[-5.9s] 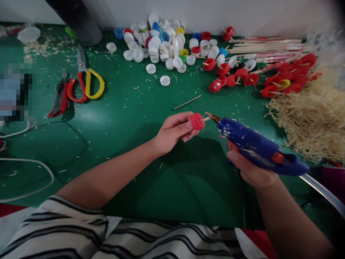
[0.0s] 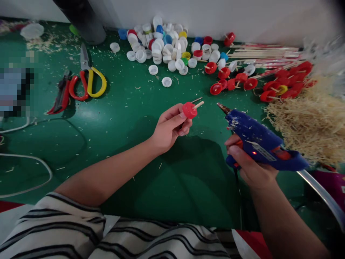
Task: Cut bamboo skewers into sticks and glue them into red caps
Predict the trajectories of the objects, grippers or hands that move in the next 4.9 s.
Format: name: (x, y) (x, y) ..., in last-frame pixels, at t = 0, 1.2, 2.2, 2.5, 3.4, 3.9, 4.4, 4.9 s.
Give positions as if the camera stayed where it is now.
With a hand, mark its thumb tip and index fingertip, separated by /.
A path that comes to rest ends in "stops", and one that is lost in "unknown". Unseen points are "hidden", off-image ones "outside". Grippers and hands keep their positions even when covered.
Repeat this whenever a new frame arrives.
blue hot glue gun: (254, 138) (204, 132) (208, 128) stops
red cap with bamboo stick: (189, 110) (202, 128) (209, 145) (210, 146) (217, 150) (246, 111) (252, 96) (245, 89)
left hand: (190, 109)/(185, 120) (202, 130)/(203, 132) (204, 146)/(205, 147) (207, 147)/(205, 146) (209, 136)/(203, 144) (207, 138)/(205, 146) (206, 143)/(206, 148) (206, 142)/(206, 148)
right hand: (226, 144)/(225, 144) (214, 141)/(213, 128) (206, 153)/(208, 135) (207, 153)/(208, 136) (210, 158)/(216, 141) (244, 117)/(245, 106) (251, 100)/(248, 93) (252, 105)/(252, 93)

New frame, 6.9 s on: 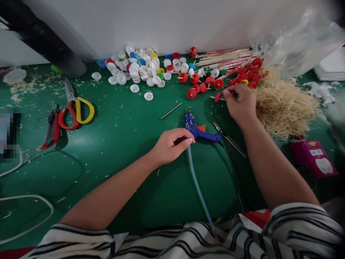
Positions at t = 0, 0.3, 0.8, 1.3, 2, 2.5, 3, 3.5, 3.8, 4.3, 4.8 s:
red cap with bamboo stick: (218, 97) (211, 101) (208, 96) (207, 97) (213, 96) (213, 94) (219, 92) (216, 93) stops
right hand: (225, 93)/(221, 91) (214, 104)/(212, 93) (215, 102)/(212, 90) (207, 102)/(205, 93) (213, 99)/(212, 93) (211, 101)/(207, 90) (216, 97)/(214, 84) (219, 98)/(215, 88) (219, 96)/(216, 88) (217, 96)/(215, 88) (215, 97)/(215, 92)

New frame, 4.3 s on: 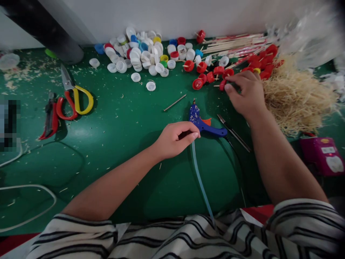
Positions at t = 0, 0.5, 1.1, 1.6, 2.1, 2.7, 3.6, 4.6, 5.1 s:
right hand: (225, 87)/(223, 79) (223, 89)/(223, 83) (220, 87)/(223, 80) (218, 88)/(220, 82) (218, 89)/(220, 82) (218, 87)/(220, 83) (222, 90)/(225, 82) (219, 89)/(223, 81) (220, 87)/(221, 80)

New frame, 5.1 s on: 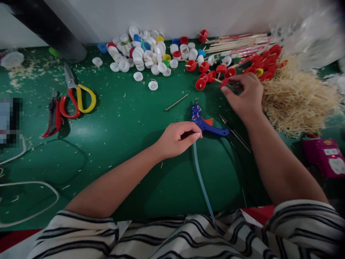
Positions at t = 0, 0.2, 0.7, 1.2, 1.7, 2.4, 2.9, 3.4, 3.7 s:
red cap with bamboo stick: (224, 83) (216, 88) (215, 88) (221, 86) (214, 88) (215, 88) (212, 86) stops
right hand: (222, 87)/(223, 80) (214, 93)/(216, 83) (213, 94)/(214, 85) (218, 91)/(221, 82) (211, 95)/(214, 86) (213, 93)/(216, 87) (211, 92)/(212, 83) (209, 91)/(213, 85) (211, 90)/(215, 84)

